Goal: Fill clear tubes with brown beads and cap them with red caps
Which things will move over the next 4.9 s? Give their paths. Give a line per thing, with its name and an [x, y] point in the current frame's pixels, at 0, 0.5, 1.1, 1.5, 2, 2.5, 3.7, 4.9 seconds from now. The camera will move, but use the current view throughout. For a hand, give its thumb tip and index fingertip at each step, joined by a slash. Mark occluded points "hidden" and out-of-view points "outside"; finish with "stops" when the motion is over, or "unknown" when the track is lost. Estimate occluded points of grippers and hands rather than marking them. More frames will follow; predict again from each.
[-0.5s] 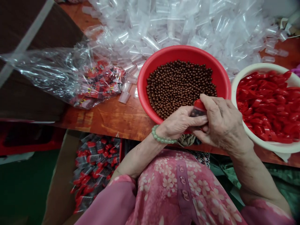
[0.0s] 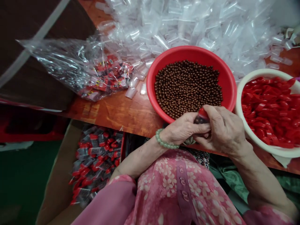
clear plastic tube: [201, 120] [161, 133] [150, 138] [137, 149] hidden hidden hidden hidden
red cap: [203, 113] [161, 123] [150, 128] [136, 140] hidden hidden hidden hidden
clear plastic tube: [131, 92] [131, 92] [131, 92] [131, 92] [131, 92] [133, 92] hidden [182, 97]
left hand: [226, 129]/[205, 131] [166, 130]/[170, 134] [148, 114]/[156, 134] [135, 127]/[145, 142] [97, 146]/[93, 148] [134, 92]/[131, 91] [158, 95]/[159, 80] [185, 103]/[189, 93]
right hand: [190, 131]/[195, 107] [166, 144]/[166, 111] [150, 147]/[143, 121] [137, 156]/[123, 135] [181, 118]/[178, 105] [192, 115]/[191, 111] [181, 105]/[180, 110] [180, 103]/[182, 92]

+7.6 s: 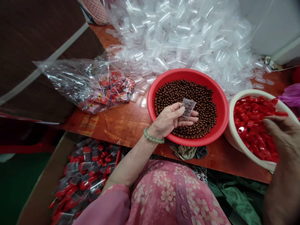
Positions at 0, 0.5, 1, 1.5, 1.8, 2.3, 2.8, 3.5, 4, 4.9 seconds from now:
clear plastic tube: [187, 108] [188, 109] [187, 109] [188, 114] [174, 99] [169, 99] [173, 103] [169, 100] [173, 105] [175, 107]
red cap: hidden [203, 128] [191, 124] [181, 121] [176, 119] [175, 122] [193, 96] [183, 103] [182, 106] [179, 95]
left hand: [188, 108]/[191, 108] [190, 108]/[192, 108] [189, 109]/[192, 108] [190, 110]/[192, 113] [176, 97]/[178, 95] [174, 98]/[173, 98] [177, 107]/[176, 103] [180, 106]/[174, 100] [181, 109]/[177, 104] [183, 109]/[181, 110]

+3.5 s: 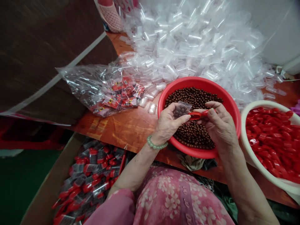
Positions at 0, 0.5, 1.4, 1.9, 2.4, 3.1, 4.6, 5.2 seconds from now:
clear plastic tube: [182, 110] [185, 115] [188, 117] [189, 120] [186, 114] [191, 119] [192, 117] hidden
red cap: [199, 114] [197, 117] [196, 107] [194, 113] [191, 107] [195, 112] [190, 112] hidden
left hand: [195, 117]/[186, 110] [194, 119]/[190, 114] [196, 120]/[194, 120] [198, 122]/[191, 126] [197, 113]/[194, 117] [207, 120]/[199, 123] [193, 117]/[191, 114] [93, 170]/[91, 166]
right hand: [207, 110]/[206, 105] [199, 114]/[195, 115] [197, 112]/[201, 109] [195, 120]/[196, 113] [189, 123]/[195, 104] [188, 126]/[194, 109] [185, 127]/[192, 103] [186, 129]/[190, 128]

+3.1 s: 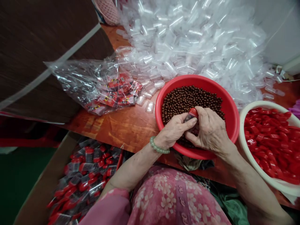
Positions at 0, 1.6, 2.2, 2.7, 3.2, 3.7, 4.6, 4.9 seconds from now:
clear plastic tube: [140, 100] [140, 100] [140, 100] [140, 103] [139, 106] [181, 121] [181, 122] [189, 121]
left hand: [206, 121]/[198, 124] [191, 118]/[190, 114] [87, 171]/[85, 166] [144, 100]/[145, 99] [147, 111]/[145, 104] [183, 129]/[182, 117] [173, 108]/[176, 103] [190, 128]/[189, 109]
right hand: [186, 127]/[193, 109] [183, 127]/[191, 102] [184, 129]/[188, 128] [188, 126]/[191, 127] [182, 131]/[180, 128] [177, 135]/[177, 122] [182, 130]/[178, 124] [188, 134]/[186, 123]

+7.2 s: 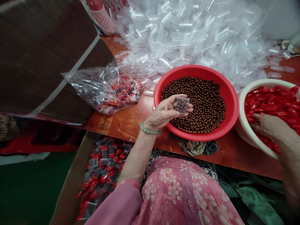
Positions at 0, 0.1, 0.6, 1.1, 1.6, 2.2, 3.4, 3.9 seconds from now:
clear plastic tube: [182, 105] [182, 106] [181, 105] [182, 101] [184, 104] [199, 115] [195, 119] [197, 121]
red cap: hidden hidden hidden hidden [263, 118] [248, 104] [204, 108] [203, 114]
left hand: [184, 114]/[187, 97] [183, 115]/[186, 97] [183, 111]/[185, 97] [187, 105]/[186, 95] [191, 107]/[188, 98] [212, 120]/[203, 113] [208, 125]/[200, 117] [207, 124]/[201, 123]

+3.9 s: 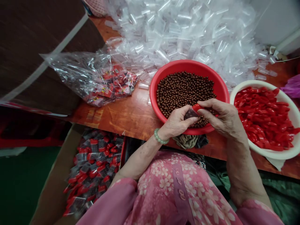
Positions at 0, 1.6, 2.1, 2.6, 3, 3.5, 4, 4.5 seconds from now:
clear plastic tube: [191, 115] [170, 118] hidden hidden hidden hidden hidden hidden
red cap: [197, 109] [173, 111] hidden hidden hidden hidden hidden hidden
clear plastic tube: [144, 86] [144, 86] [144, 86] [142, 82] [144, 94] [177, 109] [180, 106] [179, 100]
left hand: [200, 118]/[194, 118] [181, 114]/[178, 118] [99, 126]/[96, 120] [145, 91]/[147, 90] [150, 97]/[146, 90] [175, 115]/[180, 88] [168, 102]/[172, 83] [180, 109]/[178, 89]
right hand: [198, 111]/[195, 107] [184, 126]/[193, 95] [193, 117]/[193, 111] [193, 115]/[193, 113] [194, 113]/[192, 110] [181, 114]/[176, 108] [184, 112]/[180, 110] [176, 110]/[175, 101]

